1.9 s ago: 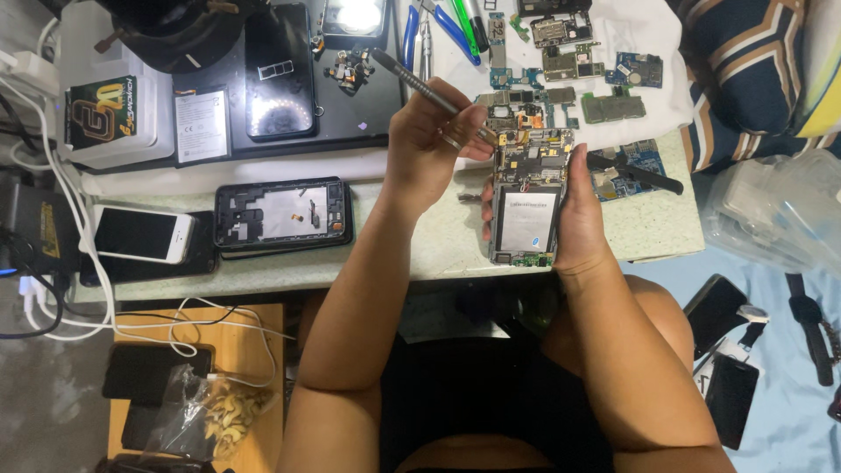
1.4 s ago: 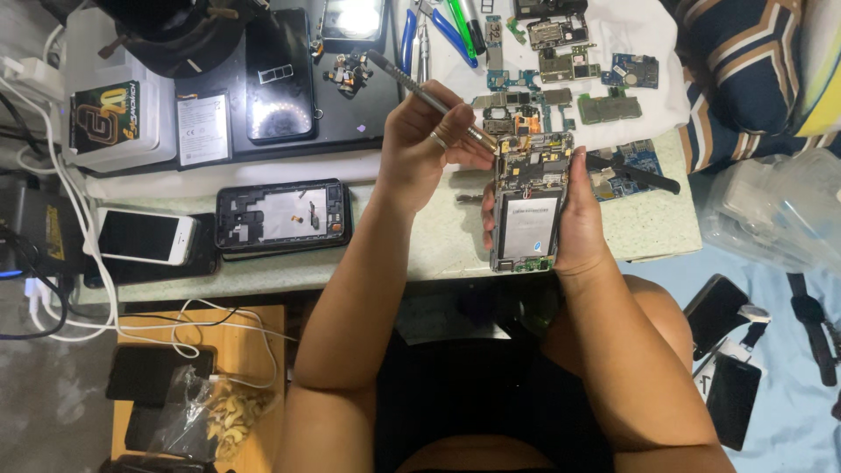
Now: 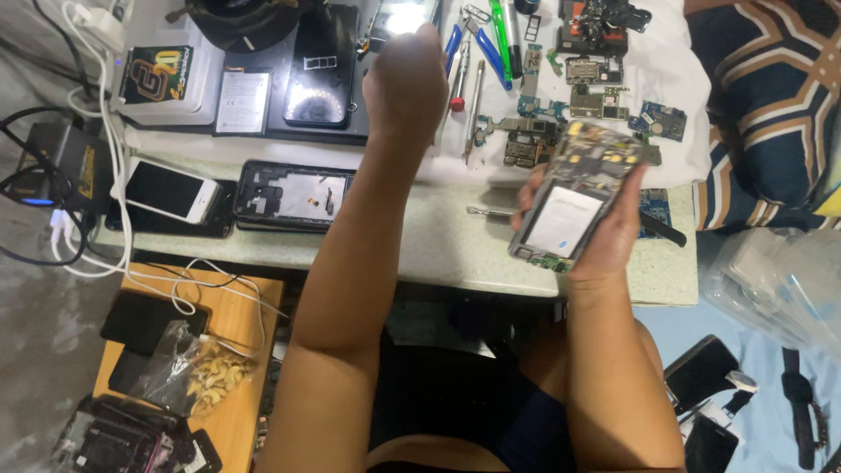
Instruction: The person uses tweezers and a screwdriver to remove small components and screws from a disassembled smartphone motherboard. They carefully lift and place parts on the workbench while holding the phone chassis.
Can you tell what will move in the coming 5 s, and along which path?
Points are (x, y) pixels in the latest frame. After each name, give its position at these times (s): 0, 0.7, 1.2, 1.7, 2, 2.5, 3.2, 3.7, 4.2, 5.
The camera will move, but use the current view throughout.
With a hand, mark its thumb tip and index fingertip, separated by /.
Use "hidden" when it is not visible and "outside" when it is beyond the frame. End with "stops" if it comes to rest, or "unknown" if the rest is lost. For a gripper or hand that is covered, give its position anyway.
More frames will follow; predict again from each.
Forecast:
opened smartphone chassis with motherboard: (576, 194) (663, 198) (557, 211) (559, 203) (558, 203) (561, 202) (565, 205) (556, 210) stops
metal tweezers: (494, 213) (543, 207) (477, 79) (496, 88) (491, 89) (492, 91) (493, 100) (486, 101) (491, 104) (492, 109)
left hand: (431, 46)/(434, 55) (500, 208)/(495, 206) (497, 100)/(501, 70) (515, 110)/(509, 91) (520, 116)/(512, 97) (520, 114)/(510, 93) (517, 114)/(504, 103) (513, 119)/(503, 106) (520, 127)/(507, 114) (517, 130)/(507, 120)
right hand: (656, 170)/(558, 155) (755, 193)/(653, 183) (632, 174)/(545, 159) (628, 170)/(544, 161) (629, 170)/(544, 162) (632, 171)/(547, 161) (639, 171)/(547, 166) (625, 176)/(536, 168) (620, 172)/(535, 169) (615, 171)/(533, 173)

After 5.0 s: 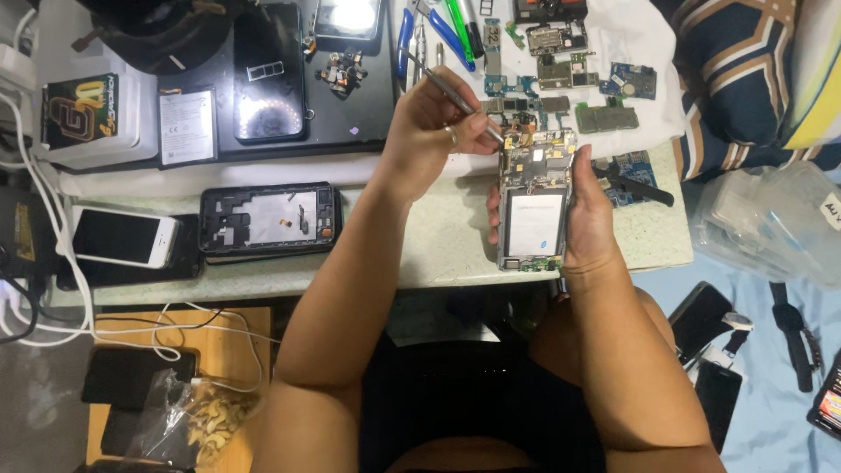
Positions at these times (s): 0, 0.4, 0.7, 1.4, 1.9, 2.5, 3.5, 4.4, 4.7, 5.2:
opened smartphone chassis with motherboard: (536, 201) (541, 202) (537, 199) (540, 204) (535, 199) (535, 200) (521, 188) stops
metal tweezers: (457, 100) (460, 99) (457, 99) (462, 104) (459, 105) (458, 105) (453, 96) (481, 121) (478, 137) (454, 88)
left hand: (486, 115)/(474, 106) (487, 115)/(476, 105) (488, 113)/(472, 103) (492, 115)/(479, 103) (489, 119)/(478, 113) (478, 101)/(467, 106) (484, 95)/(467, 92) (517, 131)/(495, 124) (517, 142)/(492, 131) (486, 97)/(474, 93)
right hand: (594, 145)/(509, 158) (594, 146)/(510, 165) (594, 144)/(511, 150) (594, 143)/(507, 157) (595, 142)/(507, 156) (595, 146)/(507, 158) (546, 165)/(577, 119) (500, 193)/(535, 138) (498, 189)/(539, 139) (486, 189)/(538, 141)

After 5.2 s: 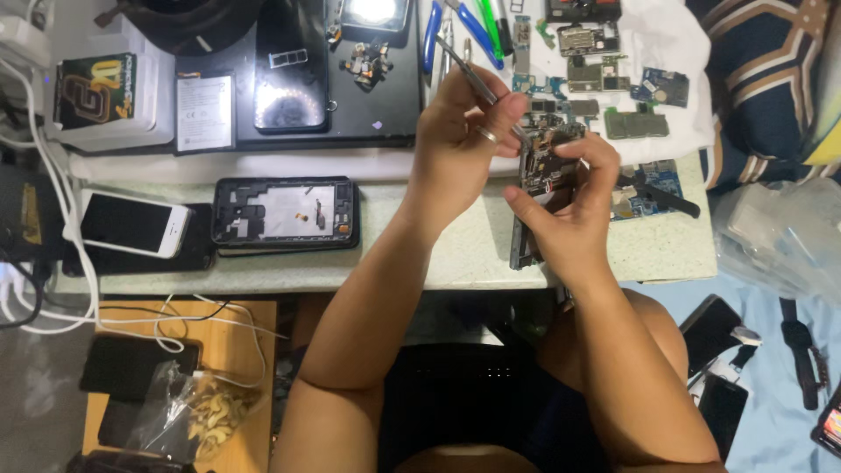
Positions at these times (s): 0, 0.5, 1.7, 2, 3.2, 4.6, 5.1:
opened smartphone chassis with motherboard: (541, 194) (541, 195) (549, 191) (549, 190) (547, 190) (565, 184) (567, 176)
metal tweezers: (484, 89) (476, 95) (484, 106) (480, 105) (474, 110) (495, 134) (511, 194)
left hand: (518, 100)/(503, 95) (505, 91)/(490, 89) (518, 110)/(502, 109) (510, 108)/(496, 108) (504, 108)/(489, 109) (540, 142)/(528, 129) (542, 182)/(540, 173)
right hand: (508, 194)/(566, 148) (505, 195)/(550, 153) (511, 186)/(558, 149) (508, 187)/(557, 150) (509, 186)/(549, 145) (542, 168)/(601, 129) (550, 169)/(605, 126)

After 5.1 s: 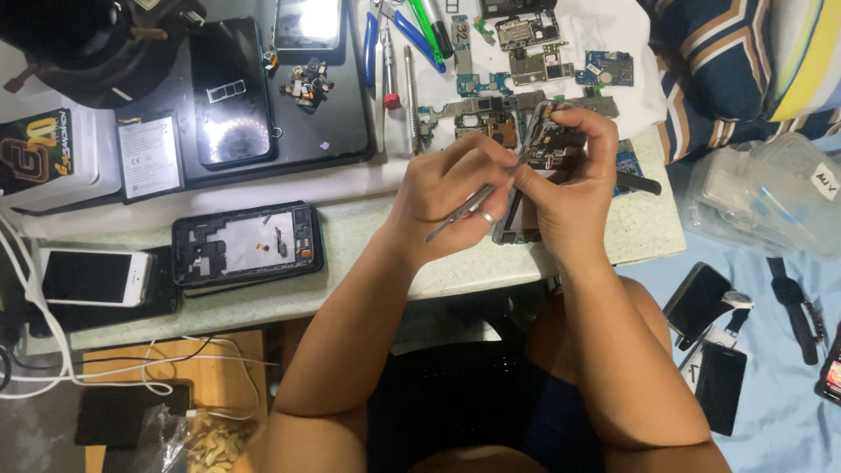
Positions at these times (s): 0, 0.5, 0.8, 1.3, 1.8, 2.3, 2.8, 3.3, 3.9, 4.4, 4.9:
opened smartphone chassis with motherboard: (531, 173) (532, 174) (534, 174) (534, 180) (531, 177) (535, 176) (526, 181) (515, 191) stops
metal tweezers: (470, 204) (477, 212) (479, 226) (459, 187) (468, 218) (478, 241) (458, 212) (416, 165) (425, 118) stops
left hand: (501, 187)/(495, 179) (507, 191)/(499, 189) (507, 194)/(497, 199) (505, 170)/(490, 167) (503, 187)/(504, 183) (516, 199)/(501, 203) (500, 182)/(496, 174) (469, 170)/(451, 171) (456, 122)/(449, 124) (450, 119)/(443, 124) (456, 117)/(444, 119)
right hand: (513, 168)/(561, 119) (509, 160)/(561, 124) (515, 160)/(568, 119) (509, 167)/(566, 126) (504, 164)/(561, 123) (513, 183)/(546, 131) (493, 169)/(546, 133) (471, 203)/(505, 155) (471, 198)/(505, 151) (470, 198)/(500, 151) (471, 191)/(504, 142)

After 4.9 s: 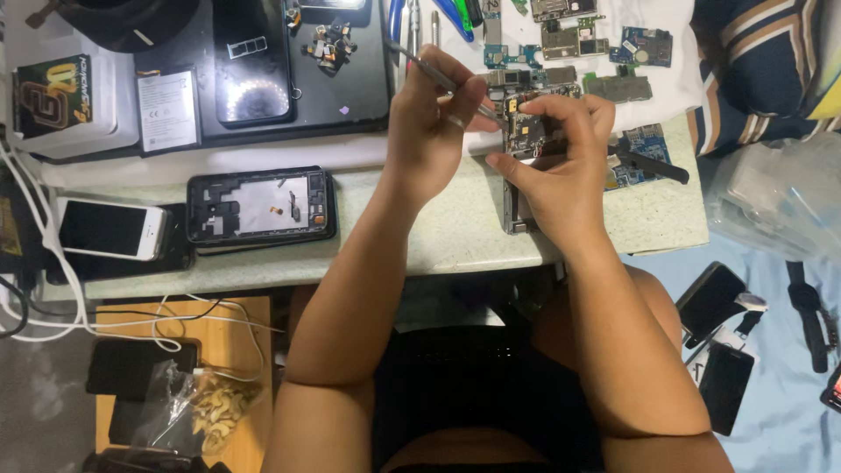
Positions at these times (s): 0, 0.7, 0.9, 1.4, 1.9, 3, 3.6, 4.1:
metal tweezers: (449, 87) (467, 102) (468, 103) (416, 93) hidden (380, 179) stops
silver screwdriver with red cap: (414, 29) (414, 29) (414, 29) (414, 29) (414, 29) (414, 29) (407, 22) (375, 28)
left hand: (480, 80)/(467, 82) (504, 112)/(480, 107) (509, 119)/(485, 114) (451, 103)/(445, 73) (411, 185)/(406, 172) (397, 38)/(401, 41) (414, 87)/(422, 89) outside

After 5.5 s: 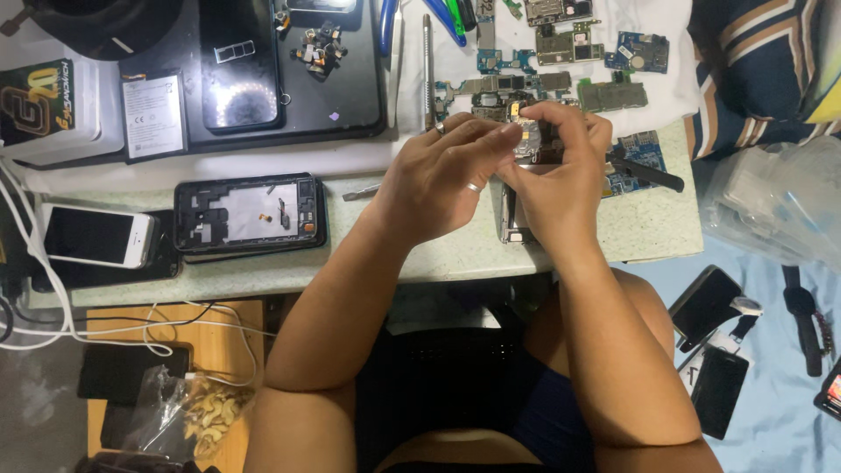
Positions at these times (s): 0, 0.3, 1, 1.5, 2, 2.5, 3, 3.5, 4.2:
silver screwdriver with red cap: (513, 138) (522, 135) (548, 154) (546, 160) (568, 154) (558, 141) (558, 157) (560, 146) (552, 146)
left hand: (499, 154)/(510, 126) (498, 155)/(510, 126) (536, 181)/(574, 163) (541, 166)/(573, 153) (538, 156)/(567, 142) (527, 164)/(537, 127) (526, 160)/(553, 141) (521, 156)/(543, 137) (524, 158)/(540, 124)
right hand: (495, 156)/(529, 115) (494, 155)/(529, 113) (521, 145)/(525, 117) (509, 149)/(524, 116) (498, 154)/(519, 117) (501, 159)/(523, 113) (488, 156)/(519, 117) (494, 153)/(516, 116) (505, 164)/(518, 119)

